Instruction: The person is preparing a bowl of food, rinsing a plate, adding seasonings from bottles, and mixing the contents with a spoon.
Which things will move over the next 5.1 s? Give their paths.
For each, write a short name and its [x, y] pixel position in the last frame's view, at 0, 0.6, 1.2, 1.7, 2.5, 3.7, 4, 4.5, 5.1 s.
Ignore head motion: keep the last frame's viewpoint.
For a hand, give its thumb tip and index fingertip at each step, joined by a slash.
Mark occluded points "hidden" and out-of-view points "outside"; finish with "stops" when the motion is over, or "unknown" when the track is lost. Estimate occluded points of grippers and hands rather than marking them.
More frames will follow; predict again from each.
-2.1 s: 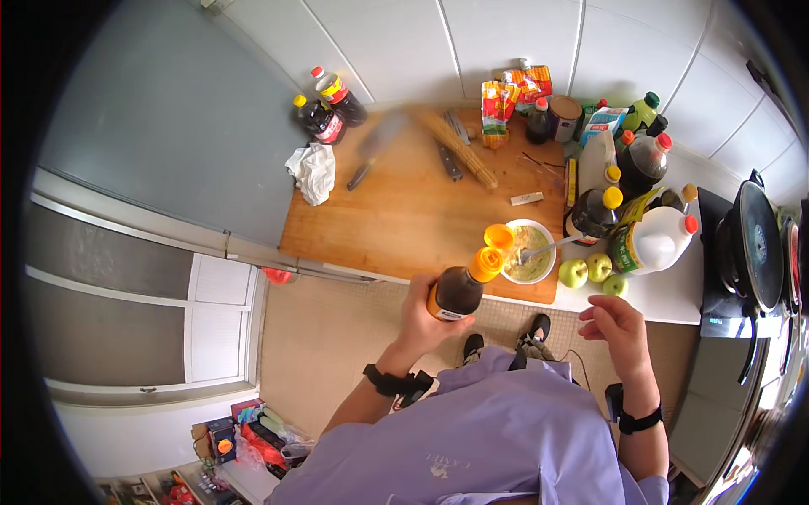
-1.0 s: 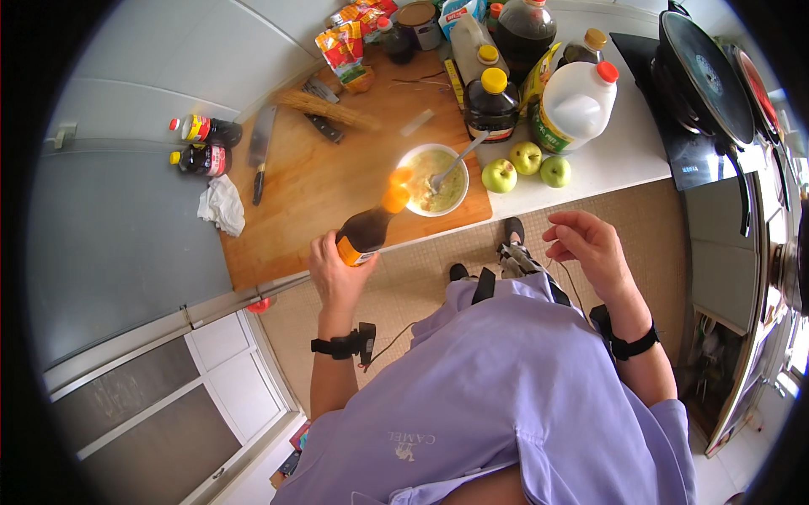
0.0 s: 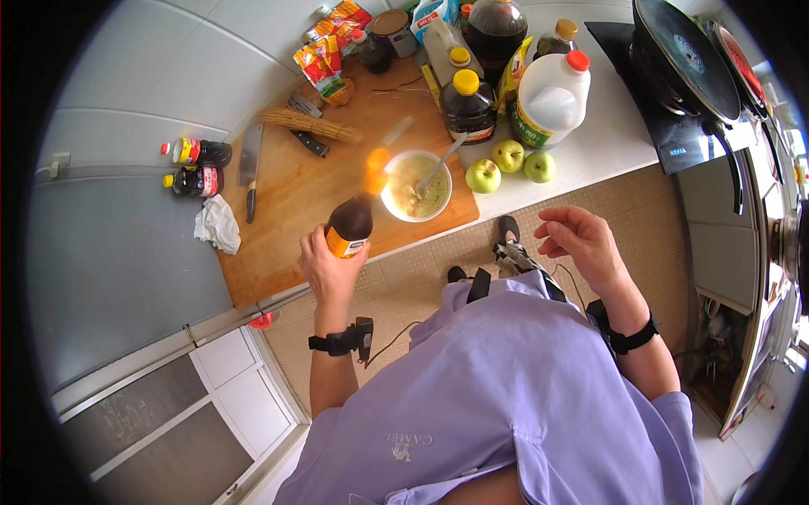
dark bottle with orange cap: [350, 223] [402, 255] [504, 231] [678, 49] [540, 23] hidden hidden hidden hidden
soy sauce bottle with yellow cap and red label: [196, 181] [196, 181] [196, 181] [196, 181] [196, 181] [194, 186] [193, 194] [339, 278] [361, 264]
left hand: [361, 245]/[327, 226] [424, 280]/[385, 243] [503, 273]/[486, 204] [568, 159]/[541, 91] [301, 262]/[305, 258] [202, 178]/[190, 194] [208, 196]/[188, 192] [346, 318]/[379, 262] [356, 290]/[409, 254]
right hand: [551, 223]/[541, 218] [448, 196]/[424, 167] [579, 201]/[553, 162] [679, 16]/[679, 14] [541, 16]/[538, 11] [643, 162]/[642, 159] [523, 154]/[528, 147] [364, 291]/[349, 258] [399, 264]/[381, 240]

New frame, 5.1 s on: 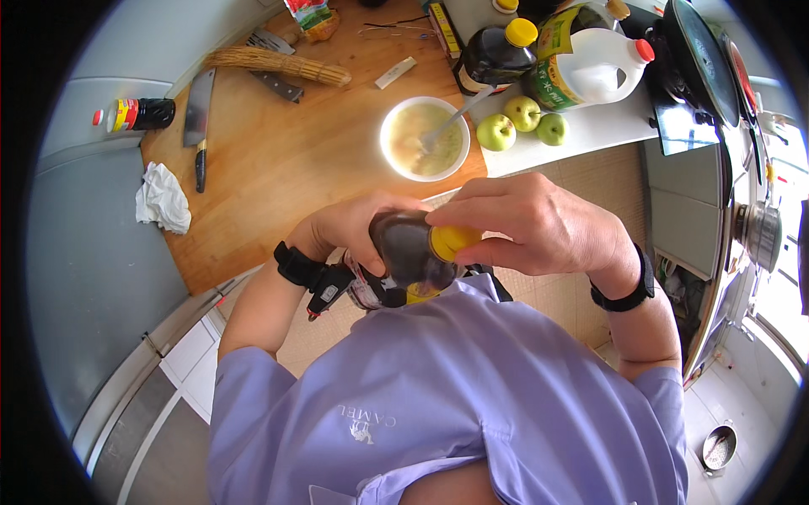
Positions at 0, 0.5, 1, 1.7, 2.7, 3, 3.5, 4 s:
soy sauce bottle with yellow cap and red label: [404, 252] [370, 222] [363, 186] [364, 167] [393, 180] [398, 191] [393, 189] [409, 209]
left hand: [384, 281]/[440, 228] [361, 266]/[411, 207] [360, 229]/[371, 162] [367, 187]/[360, 141] [403, 185]/[385, 151] [407, 192]/[385, 159] [403, 173]/[377, 147] [413, 185]/[384, 157]
right hand: [469, 254]/[447, 224] [452, 207]/[420, 188] [478, 111]/[465, 97] [531, 185]/[526, 172] [539, 213]/[533, 199] [540, 223]/[534, 208] [544, 242]/[539, 227] [543, 248]/[536, 234]

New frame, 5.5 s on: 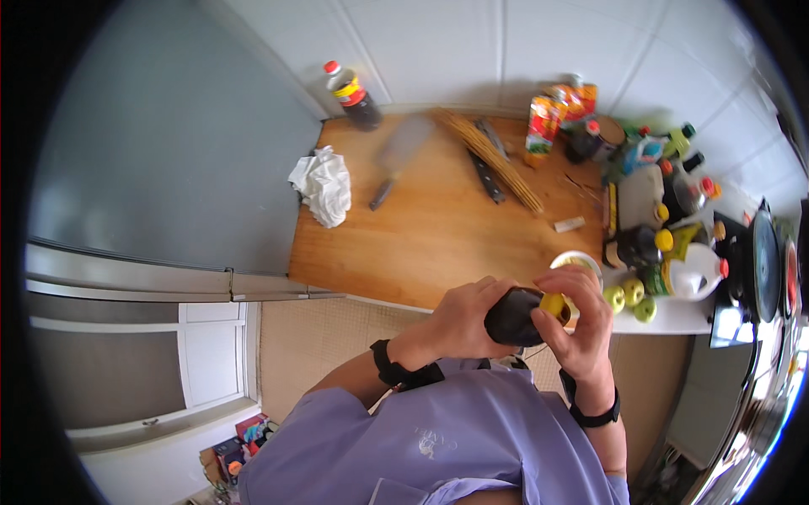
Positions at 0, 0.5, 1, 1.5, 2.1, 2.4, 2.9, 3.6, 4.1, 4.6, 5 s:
soy sauce bottle with yellow cap and red label: [512, 318] [401, 221] [319, 120] [320, 117] [330, 121] stops
white bowl of steamed egg: [576, 271] [576, 271] [576, 271] [576, 271] [576, 271] [576, 283] [619, 353] [607, 466] outside outside outside
metal spoon: [605, 273] [605, 273] hidden hidden [597, 275] [601, 293] [640, 387] outside outside outside outside
left hand: [513, 339]/[520, 287] [417, 248]/[404, 193] [331, 120]/[312, 114] [327, 111]/[314, 112] [532, 281]/[534, 280] [543, 293]/[552, 284] [573, 350]/[590, 326] [578, 436]/[603, 418] [553, 503]/[586, 477] outside outside
right hand: [537, 313]/[549, 287] [435, 209]/[435, 197] [546, 252]/[549, 242] [610, 313]/[611, 309] [611, 268]/[608, 270] [602, 284]/[599, 285] [646, 387]/[635, 383] outside outside outside outside

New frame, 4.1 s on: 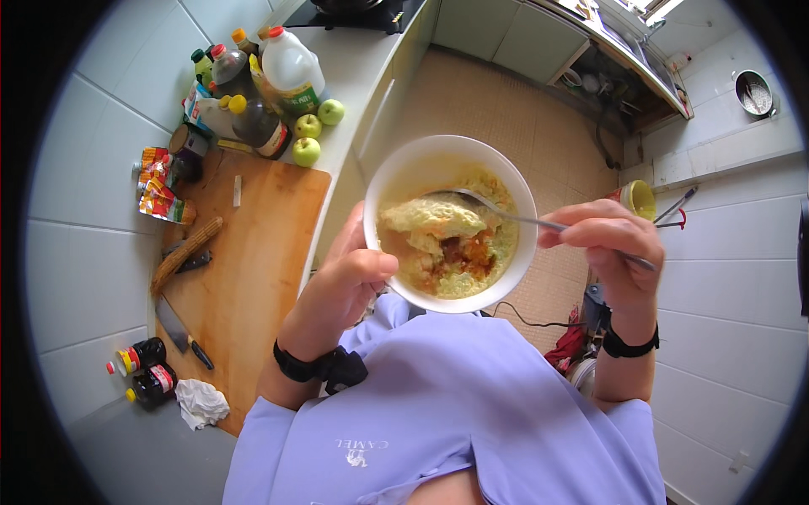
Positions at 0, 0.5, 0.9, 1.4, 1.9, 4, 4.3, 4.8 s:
white bowl of steamed egg: [450, 223] [576, 248] [596, 272] [607, 284] [656, 314] [636, 253] [638, 247] [635, 236]
metal spoon: [537, 222] [658, 251] [658, 305] [661, 308] [665, 284] [696, 228] [653, 227] [695, 228]
left hand: [389, 257]/[407, 196] [504, 279]/[501, 212] [528, 289]/[522, 225] [534, 289]/[533, 229] [580, 359]/[541, 248] [556, 310]/[526, 205] [568, 298]/[532, 196] [563, 285]/[528, 190]
right hand: [587, 246]/[574, 234] [704, 282]/[690, 273] [694, 313]/[684, 312] [708, 305]/[690, 307] [744, 245]/[730, 256] [758, 265]/[745, 250] [721, 229]/[699, 218] [766, 262]/[749, 251]

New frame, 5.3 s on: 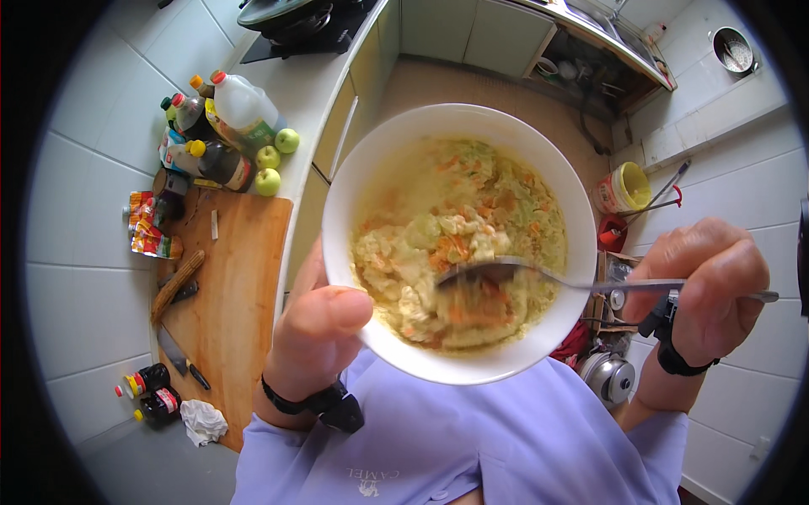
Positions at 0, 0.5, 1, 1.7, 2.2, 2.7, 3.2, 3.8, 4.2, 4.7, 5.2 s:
white bowl of steamed egg: [459, 244] [475, 254] [512, 333] [521, 416] [448, 256] [471, 245] [462, 240] [465, 235] [462, 231] [442, 216] [452, 219]
metal spoon: [600, 285] [591, 265] [689, 354] [781, 387] [666, 207] [576, 263] [647, 214] [640, 224] [608, 260] [650, 276] [646, 272]
left hand: [357, 293]/[395, 202] [377, 302]/[412, 208] [342, 444]/[443, 248] outside/[443, 303] [372, 359]/[377, 239] [402, 335]/[396, 221] [385, 330]/[390, 212] [388, 323]/[392, 212] [383, 314]/[397, 191] [359, 291]/[383, 188] [363, 293]/[389, 191]
right hand: [723, 288]/[701, 280] [673, 204]/[646, 218] [772, 204]/[768, 225] [801, 250]/[801, 293] [780, 234]/[743, 221] [616, 295]/[628, 282] [733, 301]/[702, 264] [716, 322]/[694, 275] [662, 298]/[663, 284] [748, 324]/[732, 309] [740, 320]/[719, 293]

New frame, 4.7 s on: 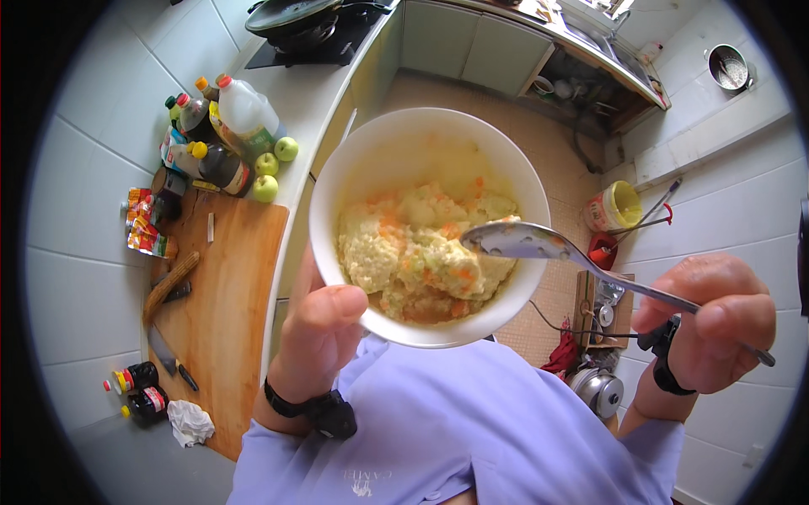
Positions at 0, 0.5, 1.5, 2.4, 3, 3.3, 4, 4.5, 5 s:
white bowl of steamed egg: [430, 227] [439, 231] [453, 257] [618, 382] [651, 371] [658, 345] [713, 312] [707, 372] [707, 335]
metal spoon: [619, 280] [616, 276] [585, 229] [730, 399] [741, 399] [745, 386] [756, 374] [742, 424] [743, 373]
left hand: [353, 294]/[376, 200] [356, 295]/[382, 203] [369, 314]/[394, 220] [568, 425]/[564, 329] [632, 367]/[614, 312] [650, 306]/[625, 282] [716, 273]/[706, 277] [724, 351]/[688, 330] [712, 342]/[692, 296]
right hand: [718, 320]/[701, 308] [709, 317]/[687, 294] [678, 188]/[650, 184] [781, 323]/[769, 340] [783, 349]/[772, 358] [783, 343]/[774, 348] [782, 370]/[769, 363] unknown

